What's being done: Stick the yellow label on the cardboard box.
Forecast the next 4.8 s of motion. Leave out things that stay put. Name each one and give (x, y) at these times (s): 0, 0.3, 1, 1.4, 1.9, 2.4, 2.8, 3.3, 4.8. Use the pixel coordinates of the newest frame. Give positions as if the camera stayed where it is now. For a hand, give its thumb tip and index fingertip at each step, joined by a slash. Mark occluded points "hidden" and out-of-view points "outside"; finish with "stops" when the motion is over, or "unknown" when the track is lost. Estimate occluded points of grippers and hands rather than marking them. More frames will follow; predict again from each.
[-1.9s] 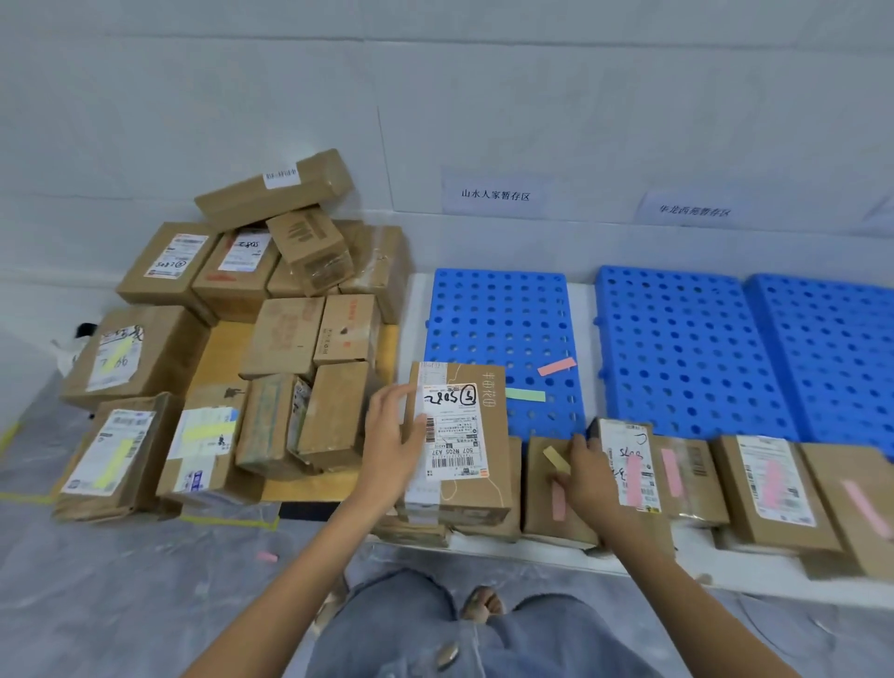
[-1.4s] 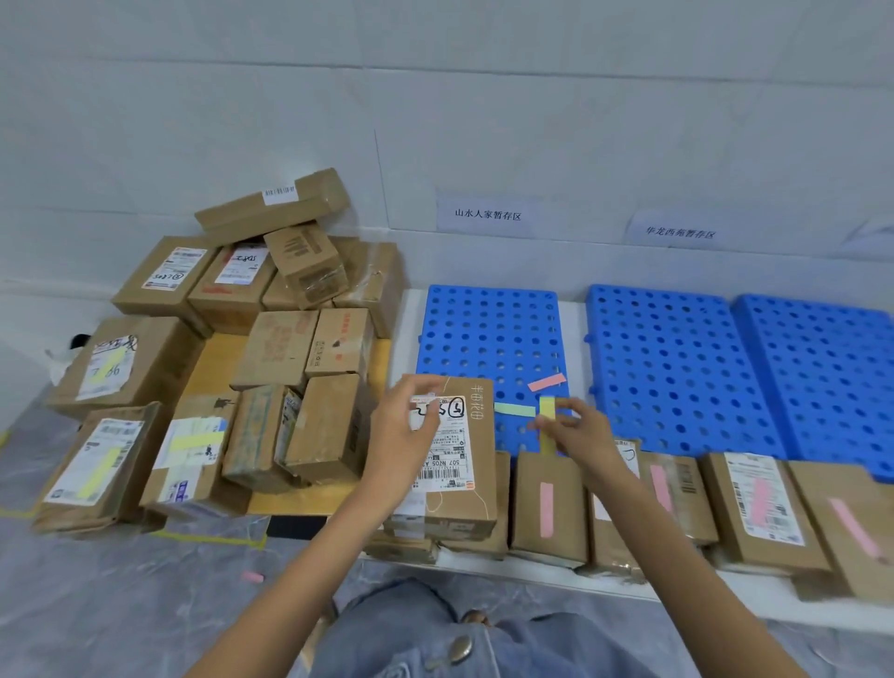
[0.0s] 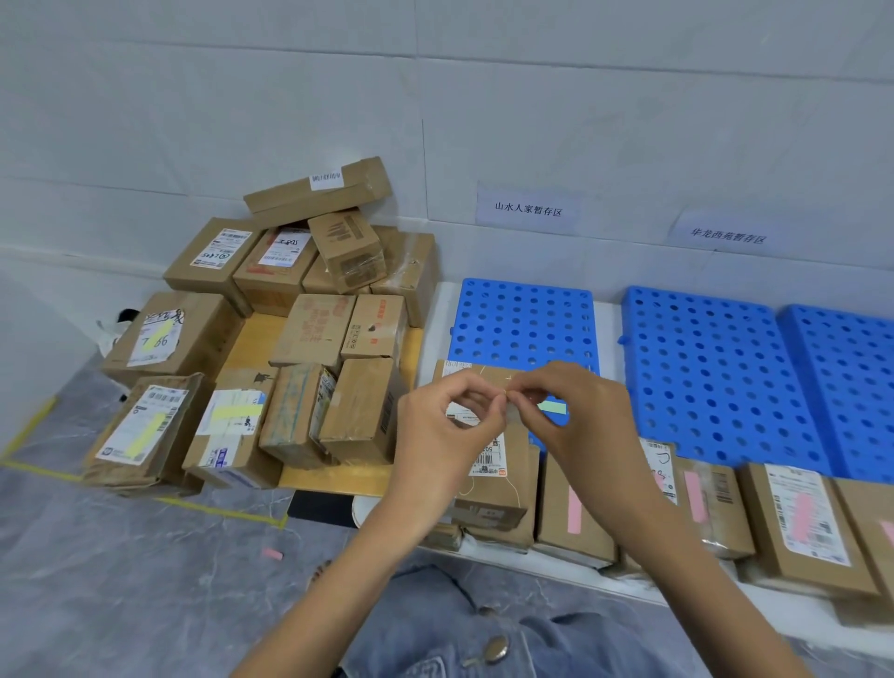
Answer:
yellow label: (506, 393) (508, 395) (510, 383) (516, 379) (513, 377) (519, 392) (507, 409) (507, 404) (504, 384)
left hand: (501, 401)/(509, 403) (502, 403)/(508, 409) (508, 397)/(513, 403) (510, 386)/(514, 392) (508, 378)/(509, 386) (506, 379)/(510, 383) (522, 384)/(518, 393) (518, 392)/(512, 397) (509, 377)/(486, 370)
right hand: (510, 396)/(505, 396) (515, 392)/(510, 402) (515, 390)/(512, 397) (519, 382)/(515, 387) (519, 372)/(514, 373) (527, 374)/(522, 383) (532, 373)/(521, 378) (528, 382)/(524, 389) (532, 383)/(511, 379)

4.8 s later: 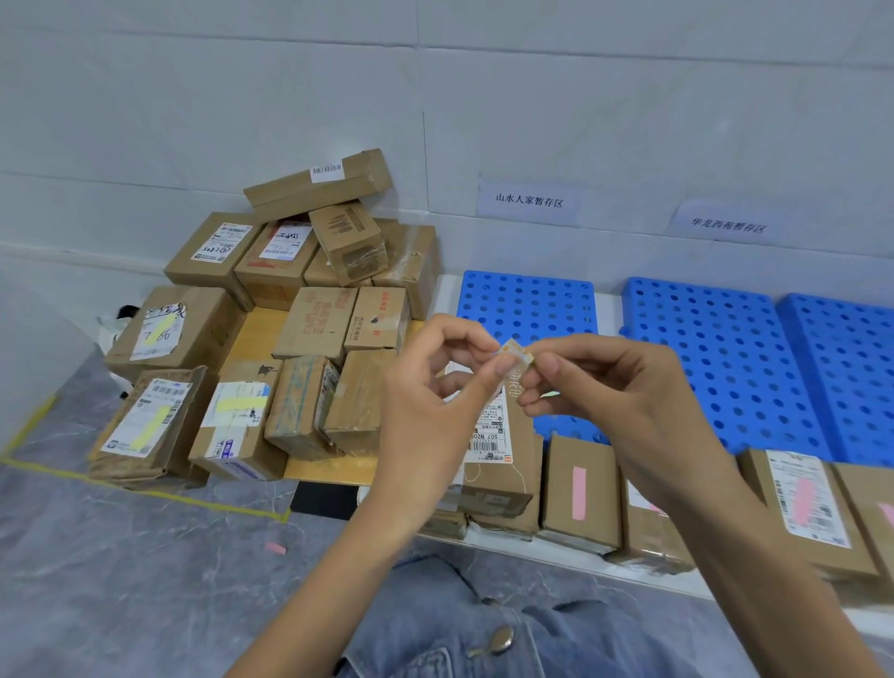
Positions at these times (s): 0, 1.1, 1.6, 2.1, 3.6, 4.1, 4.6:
yellow label: (514, 363) (536, 378) (547, 355) (655, 357) (484, 412) (480, 417) (443, 344)
cardboard box with white shipping label: (489, 442) (489, 442) (489, 442) (489, 442) (489, 442) (489, 442) (425, 332)
white backing paper strip: hidden hidden (525, 355) (504, 359) (591, 424) stops
left hand: (519, 357)/(496, 349) (534, 358)/(532, 361) (521, 349)/(523, 357) (490, 349)/(496, 359) (478, 432)/(483, 403) (476, 463)/(485, 431) (410, 361)/(387, 320)
right hand: (543, 362)/(521, 359) (531, 362)/(536, 370) (556, 346)/(550, 354) (674, 358)/(670, 365) (484, 384)/(484, 384) (482, 385)/(500, 359) (464, 306)/(490, 267)

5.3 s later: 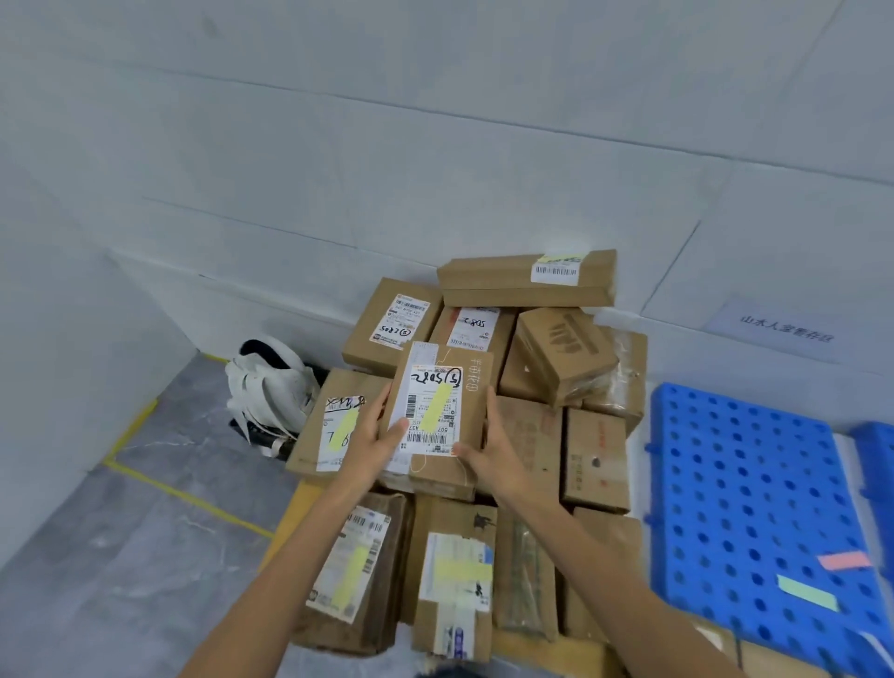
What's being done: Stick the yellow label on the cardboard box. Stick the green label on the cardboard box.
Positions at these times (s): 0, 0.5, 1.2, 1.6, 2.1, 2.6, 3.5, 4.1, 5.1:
yellow label: (434, 408) (432, 437) stops
cardboard box with white shipping label: (437, 417) (436, 439) stops
cardboard box with red print: (528, 440) (528, 440) (528, 440) (528, 440) (528, 446) (534, 447) (827, 605) outside outside
green label: (807, 593) (807, 593) (807, 593) (807, 593) (807, 593) (807, 593) (800, 591) (795, 590) outside
left hand: (409, 419)/(393, 384) (418, 444)/(408, 411) (706, 532)/(722, 509) (613, 507)/(614, 485) (518, 485)/(508, 454) (509, 452)/(518, 428) (815, 626)/(759, 562) (772, 595)/(772, 600) outside
right hand: (453, 446)/(491, 385) (465, 468)/(463, 418) (876, 611)/(862, 604) (739, 524)/(718, 527) (557, 488)/(547, 467) (578, 463)/(565, 439) outside (878, 624)/(874, 613) outside

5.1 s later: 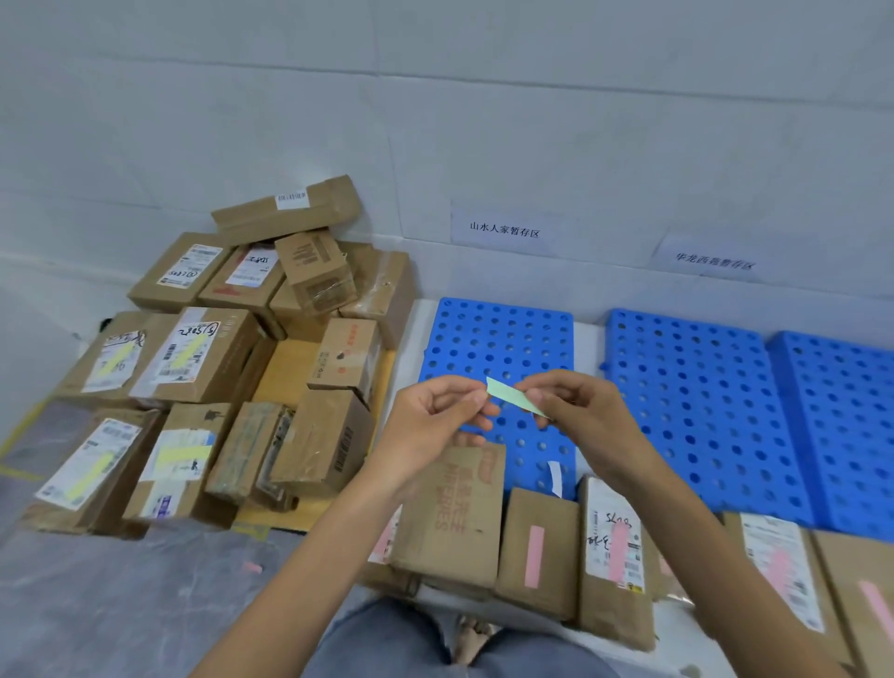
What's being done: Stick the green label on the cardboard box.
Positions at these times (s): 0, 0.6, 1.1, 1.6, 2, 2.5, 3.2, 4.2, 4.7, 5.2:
green label: (514, 397) (484, 431) (487, 442) (472, 452) (463, 443) (467, 449) (466, 454) (477, 453) (475, 459) (471, 462)
left hand: (481, 393)/(489, 392) (478, 451)/(482, 459) (478, 454)/(482, 461) (469, 430)/(458, 410) (459, 418)/(465, 419) (471, 424)/(474, 425) (466, 428)/(469, 428) (477, 434)/(478, 443) (478, 438)/(482, 440) (474, 443)/(478, 445)
right hand: (530, 394)/(518, 391) (488, 451)/(487, 455) (489, 452)/(483, 460) (488, 430)/(487, 438) (493, 418)/(481, 423) (494, 423)/(489, 425) (492, 430)/(482, 429) (492, 431)/(486, 436) (498, 432)/(488, 435) (500, 456)/(482, 446)

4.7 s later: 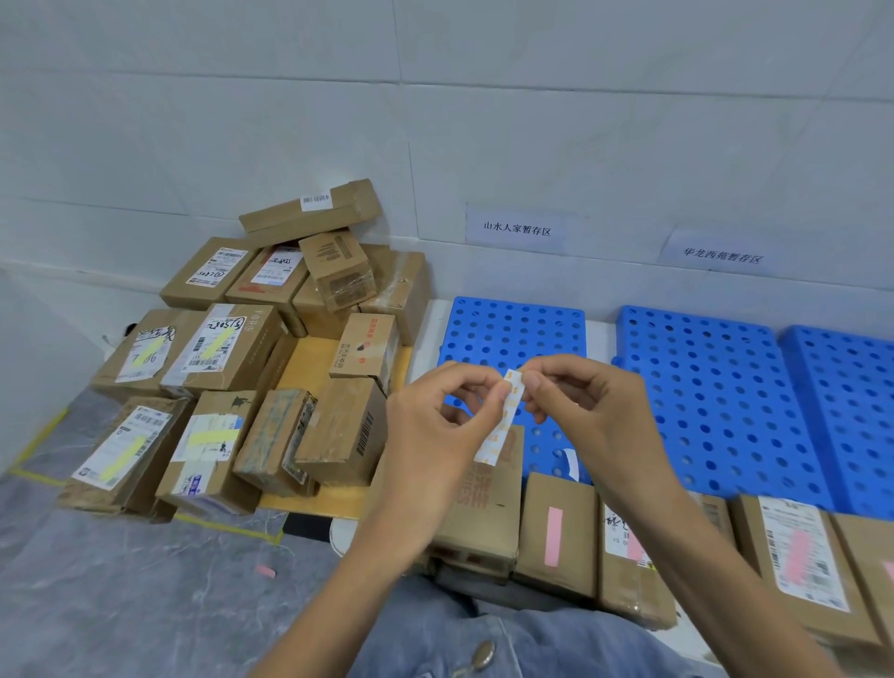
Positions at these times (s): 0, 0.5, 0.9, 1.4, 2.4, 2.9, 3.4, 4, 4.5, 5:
green label: (500, 417) (497, 419) (503, 423) (492, 420) (484, 369) (496, 369) (493, 364) (498, 377) (501, 384) (485, 397)
left hand: (505, 385)/(510, 385) (502, 389)/(507, 388) (507, 393)/(511, 394) (496, 384)/(500, 385) (481, 377)/(490, 377) (485, 373)/(493, 376) (487, 372)/(496, 373) (491, 367)/(504, 370) (500, 376)/(505, 376) (494, 372)/(489, 375)
right hand: (524, 378)/(516, 379) (528, 390)/(510, 389) (527, 385)/(524, 390) (527, 381)/(508, 384) (506, 375)/(497, 372) (503, 375)/(495, 363) (504, 372)/(504, 369) (504, 369)/(497, 375) (510, 375)/(510, 385) (502, 370)/(494, 380)

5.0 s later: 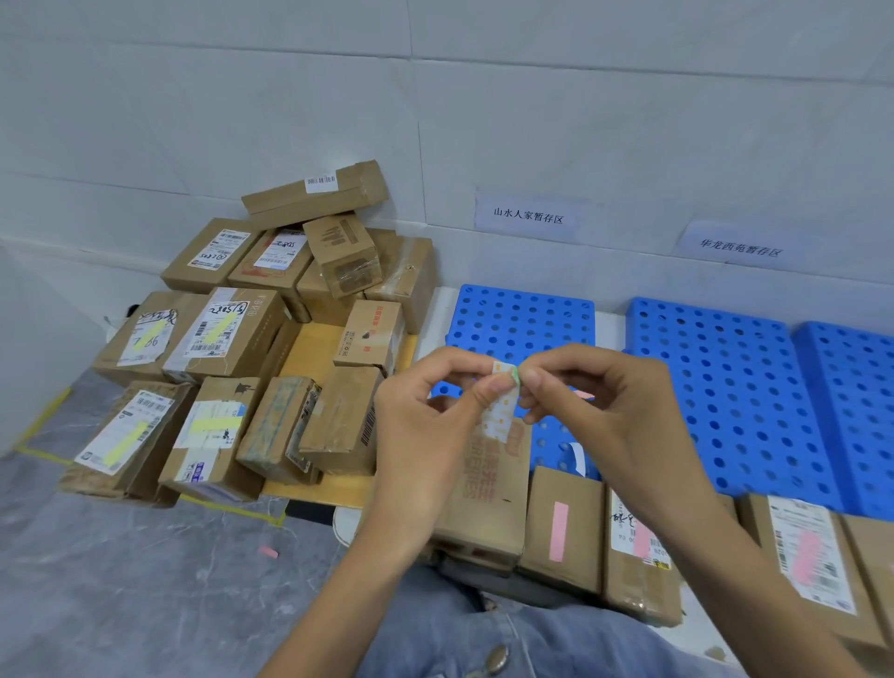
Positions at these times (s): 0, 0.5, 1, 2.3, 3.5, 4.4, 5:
green label: (501, 398) (499, 408) (500, 409) (513, 393) (507, 351) (505, 340) (520, 357)
left hand: (511, 372)/(505, 375) (507, 375)/(511, 369) (509, 368)/(516, 358) (518, 366)/(481, 360) (532, 374)/(521, 373) (531, 372)/(508, 346) (522, 374)/(525, 379)
right hand: (522, 372)/(512, 381) (518, 381)/(512, 388) (516, 364)/(509, 378) (543, 372)/(525, 387) (533, 365)/(522, 359) (537, 362)/(527, 365) (529, 357)/(530, 368)

